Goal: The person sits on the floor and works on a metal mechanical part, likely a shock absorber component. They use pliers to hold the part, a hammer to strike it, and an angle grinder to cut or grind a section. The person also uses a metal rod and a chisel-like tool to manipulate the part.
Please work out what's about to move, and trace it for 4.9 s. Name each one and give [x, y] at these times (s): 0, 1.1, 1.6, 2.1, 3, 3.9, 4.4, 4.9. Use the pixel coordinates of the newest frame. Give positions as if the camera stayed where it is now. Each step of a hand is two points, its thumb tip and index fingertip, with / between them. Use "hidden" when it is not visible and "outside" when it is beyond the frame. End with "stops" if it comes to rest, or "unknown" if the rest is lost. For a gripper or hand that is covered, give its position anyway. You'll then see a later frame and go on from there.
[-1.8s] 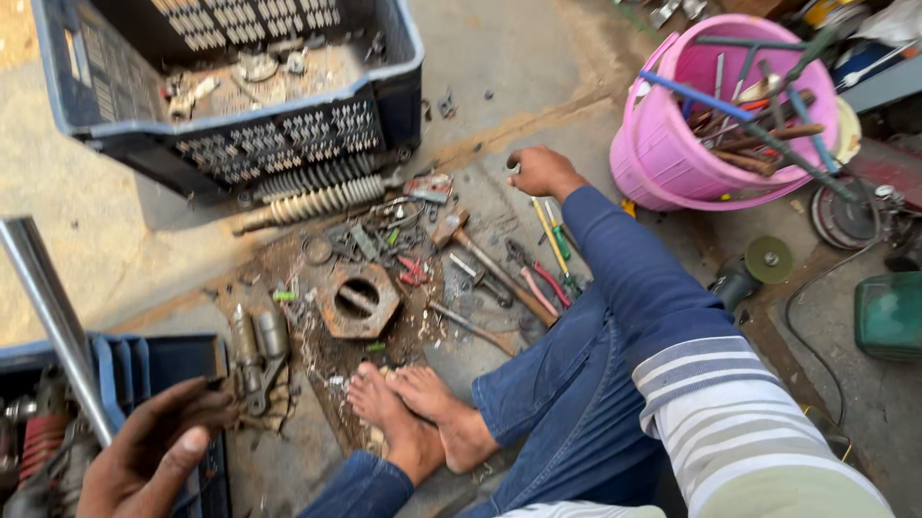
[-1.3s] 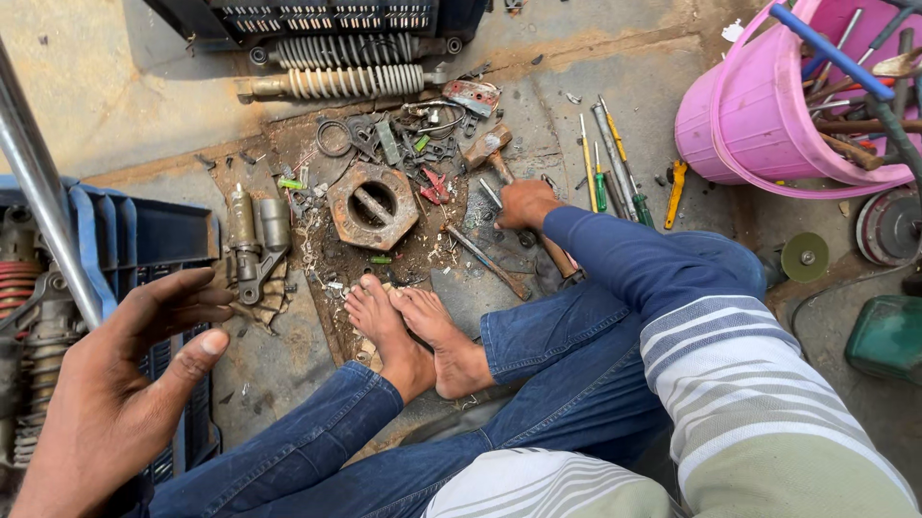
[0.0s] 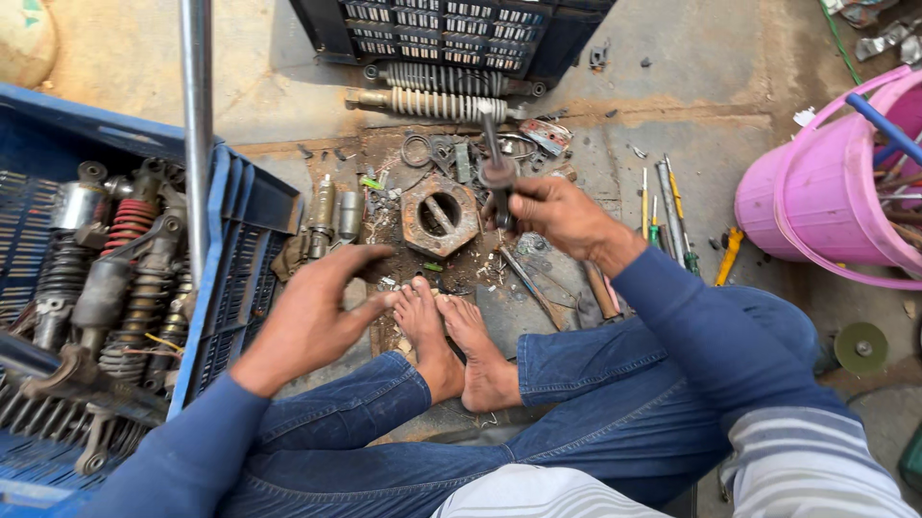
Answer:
metal shock absorber rod with eyelet and collar: [498, 173] [453, 282] [447, 277] [433, 277] [426, 265] [445, 278] [435, 277] [416, 250]
left hand: [394, 298]/[389, 248] [446, 328]/[441, 284] [429, 309]/[418, 275] [414, 307]/[398, 287] [418, 301]/[394, 283] [425, 311]/[425, 270] [420, 311]/[401, 284] [402, 289]/[390, 257]
right hand: [512, 203]/[492, 203] [451, 311]/[431, 315] [467, 279]/[448, 260] [461, 282]/[443, 265] [474, 261]/[471, 211] [464, 302]/[456, 267] [463, 301]/[453, 238] [584, 216]/[562, 161]

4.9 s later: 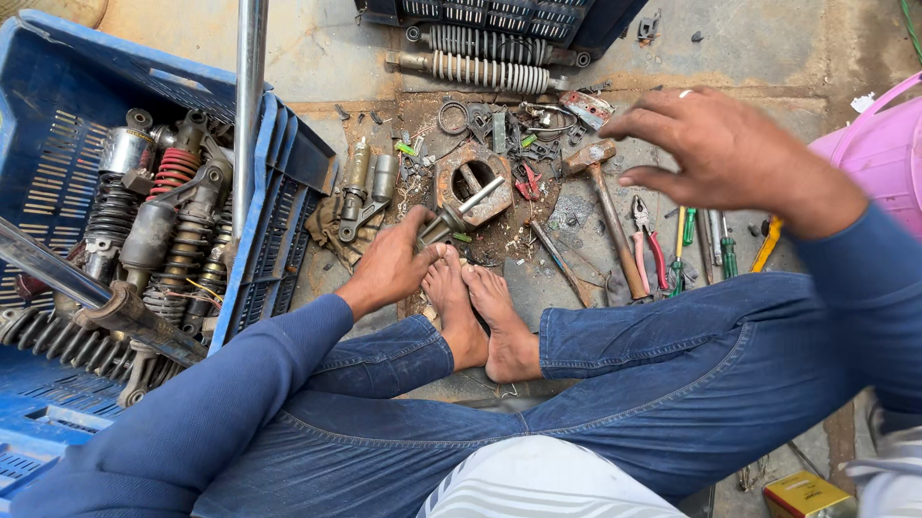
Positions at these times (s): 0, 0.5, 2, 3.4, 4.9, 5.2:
metal shock absorber rod with eyelet and collar: [454, 217] [498, 233] [502, 166] [506, 148] [512, 189] [513, 183]
red-handled pliers: [645, 237] [645, 237] [653, 178] [569, 194] [525, 210] [519, 206]
left hand: [441, 247]/[432, 218] [465, 220]/[476, 193] [492, 194]/[490, 196] [510, 179]/[513, 179] [496, 204]/[506, 208] [481, 219]/[480, 223]
right hand: [623, 180]/[607, 127] [511, 242]/[502, 203] [661, 176]/[667, 176] [558, 235]/[561, 233] [527, 266]/[529, 257] [508, 254]/[521, 256]

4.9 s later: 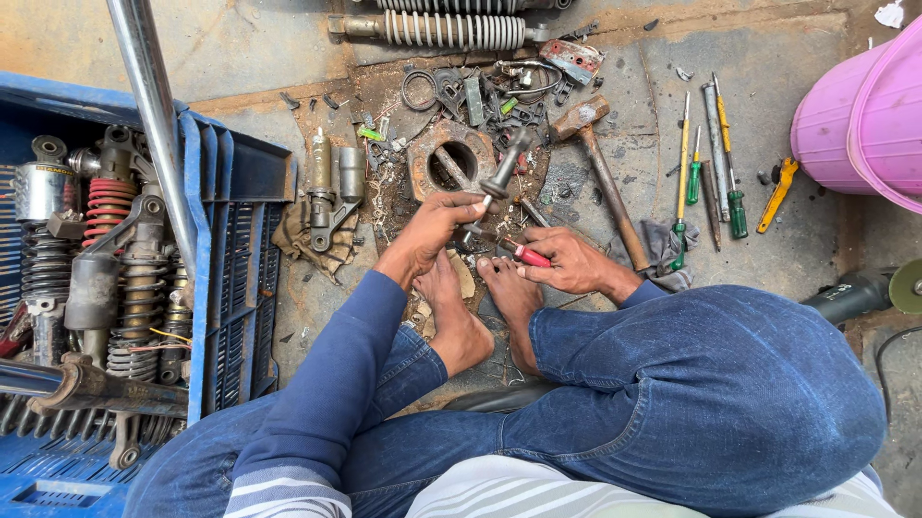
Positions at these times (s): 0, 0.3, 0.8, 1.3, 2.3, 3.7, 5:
metal shock absorber rod with eyelet and collar: [496, 186] [496, 175] [462, 186] [461, 181] [442, 173] [429, 170] [439, 172]
red-handled pliers: [516, 249] [500, 233] [458, 240] [445, 237] [431, 220] [424, 215] [437, 215]
rusty hammer with wooden handle: [604, 176] [604, 176] [604, 176] [604, 176] [604, 176] [586, 171] [499, 189]
left hand: [479, 207]/[492, 207] [465, 218]/[465, 217] [460, 250]/[455, 241] [479, 253]/[461, 249] [459, 240]/[447, 245] [453, 234]/[428, 239] [461, 228]/[456, 232]
right hand: [522, 273]/[523, 260] [499, 256]/[514, 255] [467, 271]/[465, 255] [500, 167]/[506, 140] [486, 163]/[485, 142] [562, 191]/[567, 179] [496, 228]/[517, 213]

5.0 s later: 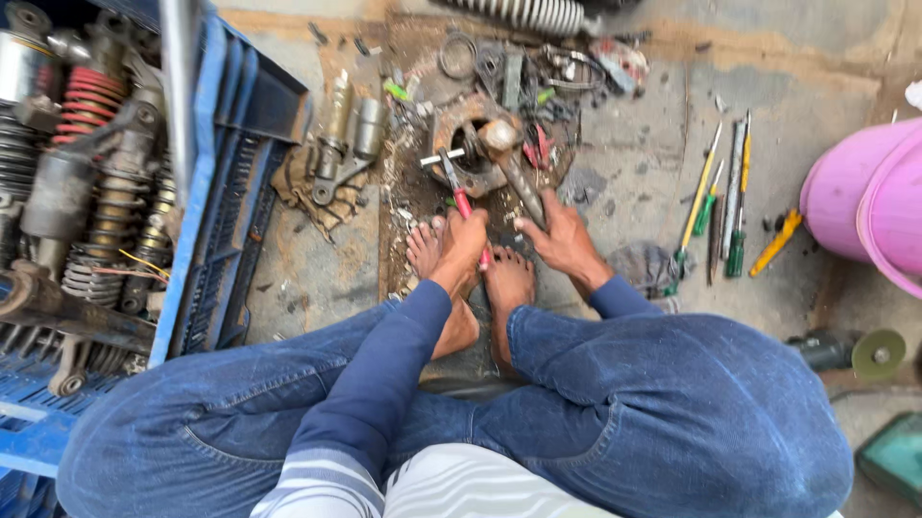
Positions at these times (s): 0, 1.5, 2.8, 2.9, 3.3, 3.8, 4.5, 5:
metal shock absorber rod with eyelet and collar: [470, 150] [466, 147] [462, 165] [471, 167] [461, 166] [468, 170] [480, 141] [518, 139]
red-handled pliers: [458, 194] [453, 188] [459, 203] [459, 205] [459, 203] [460, 207] [460, 191] [483, 195]
rusty hammer with wooden handle: [520, 180] [549, 183] [519, 187] [527, 174] [526, 195] [538, 206] [625, 227] [638, 220]
left hand: [481, 213]/[472, 216] [472, 207]/[454, 207] [478, 221]/[459, 218] [478, 224]/[458, 218] [477, 224]/[457, 219] [479, 227]/[462, 229] [477, 223]/[462, 203] [496, 224]/[479, 183]
right hand: [519, 221]/[543, 210] [553, 209]/[551, 207] [534, 200]/[545, 189] [535, 199]/[548, 204] [529, 217]/[546, 209] [541, 226]/[552, 215] [598, 231]/[604, 244] [616, 238]/[647, 243]

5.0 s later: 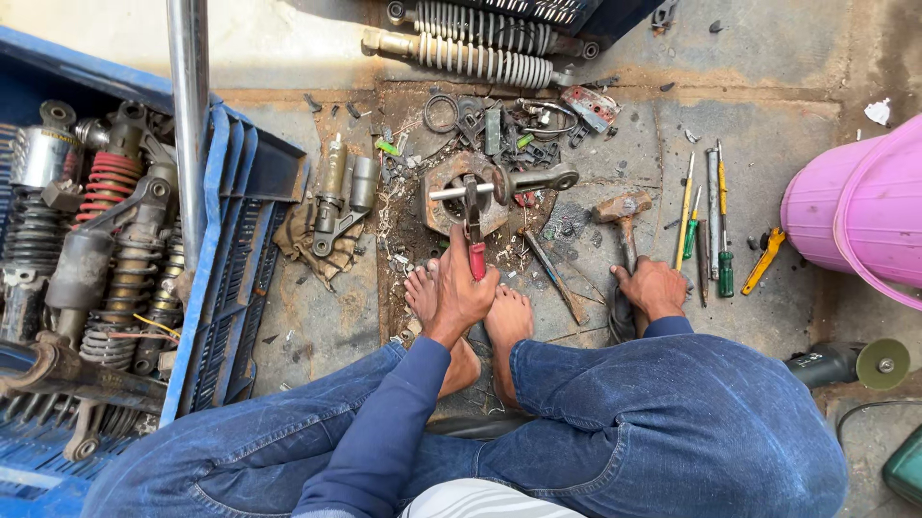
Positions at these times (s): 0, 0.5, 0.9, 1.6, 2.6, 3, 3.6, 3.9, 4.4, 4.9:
metal shock absorber rod with eyelet and collar: [503, 184] [532, 195] [544, 199] [531, 201] [509, 168] [505, 165] [488, 161] [473, 213] [449, 216] [451, 217]
red-handled pliers: [474, 237] [491, 255] [497, 262] [489, 262] [473, 234] [472, 235] [463, 227] [459, 256] [445, 262] [450, 264]
left hand: [488, 264]/[470, 226] [503, 269]/[489, 236] [511, 273]/[481, 233] [504, 275]/[487, 234] [504, 285]/[491, 238] [502, 283]/[490, 255] [487, 270]/[469, 248] [484, 284]/[447, 263] [468, 280]/[426, 255] [472, 291]/[427, 261]

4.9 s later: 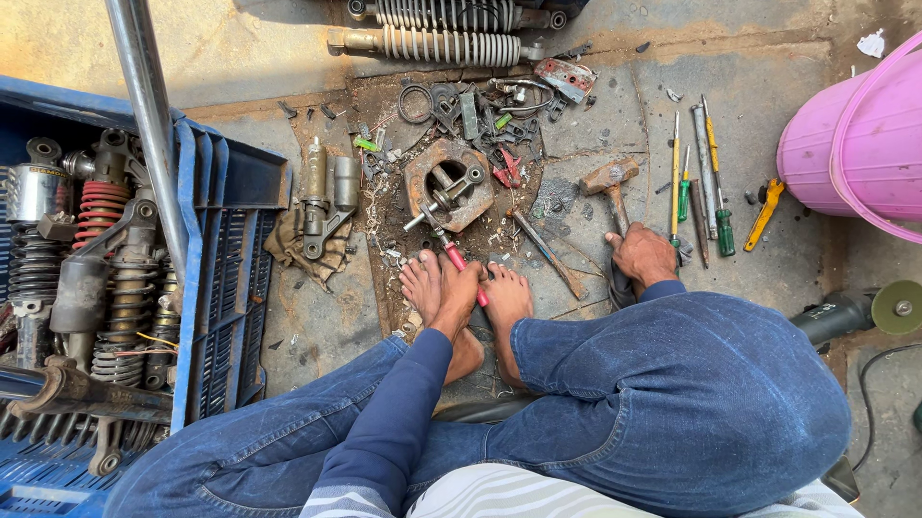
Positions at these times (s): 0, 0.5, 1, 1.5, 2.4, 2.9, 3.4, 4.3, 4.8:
metal shock absorber rod with eyelet and collar: [444, 199] [447, 196] [459, 196] [464, 197] [463, 192] [464, 190] [460, 194] [486, 176] [548, 185]
red-handled pliers: [448, 246] [447, 245] [450, 245] [441, 243] [423, 218] [422, 221] [415, 224] [444, 218] [528, 224]
rusty hammer with wooden handle: [619, 216] [624, 216] [634, 219] [634, 219] [634, 219] [634, 219] [673, 212] [730, 231] [730, 231]
angle grinder with green disc: [840, 315] [840, 315] [840, 315] [840, 315] [840, 315] [840, 315] [840, 315] [859, 323] [754, 271]
left hand: [473, 269]/[425, 246] [476, 264]/[448, 254] [476, 268]/[462, 252] [465, 263]/[452, 253] [438, 246]/[415, 232] [441, 252]/[424, 249] [438, 262]/[422, 256] [467, 247]/[459, 246] [562, 245]/[553, 230]
right hand: [600, 230]/[632, 233] [609, 236]/[639, 236] [512, 200]/[501, 163] [501, 200]/[499, 176] [506, 221]/[519, 184] [683, 274]/[701, 258] [665, 227]/[685, 224] [879, 315]/[875, 327] [791, 285]/[798, 272]

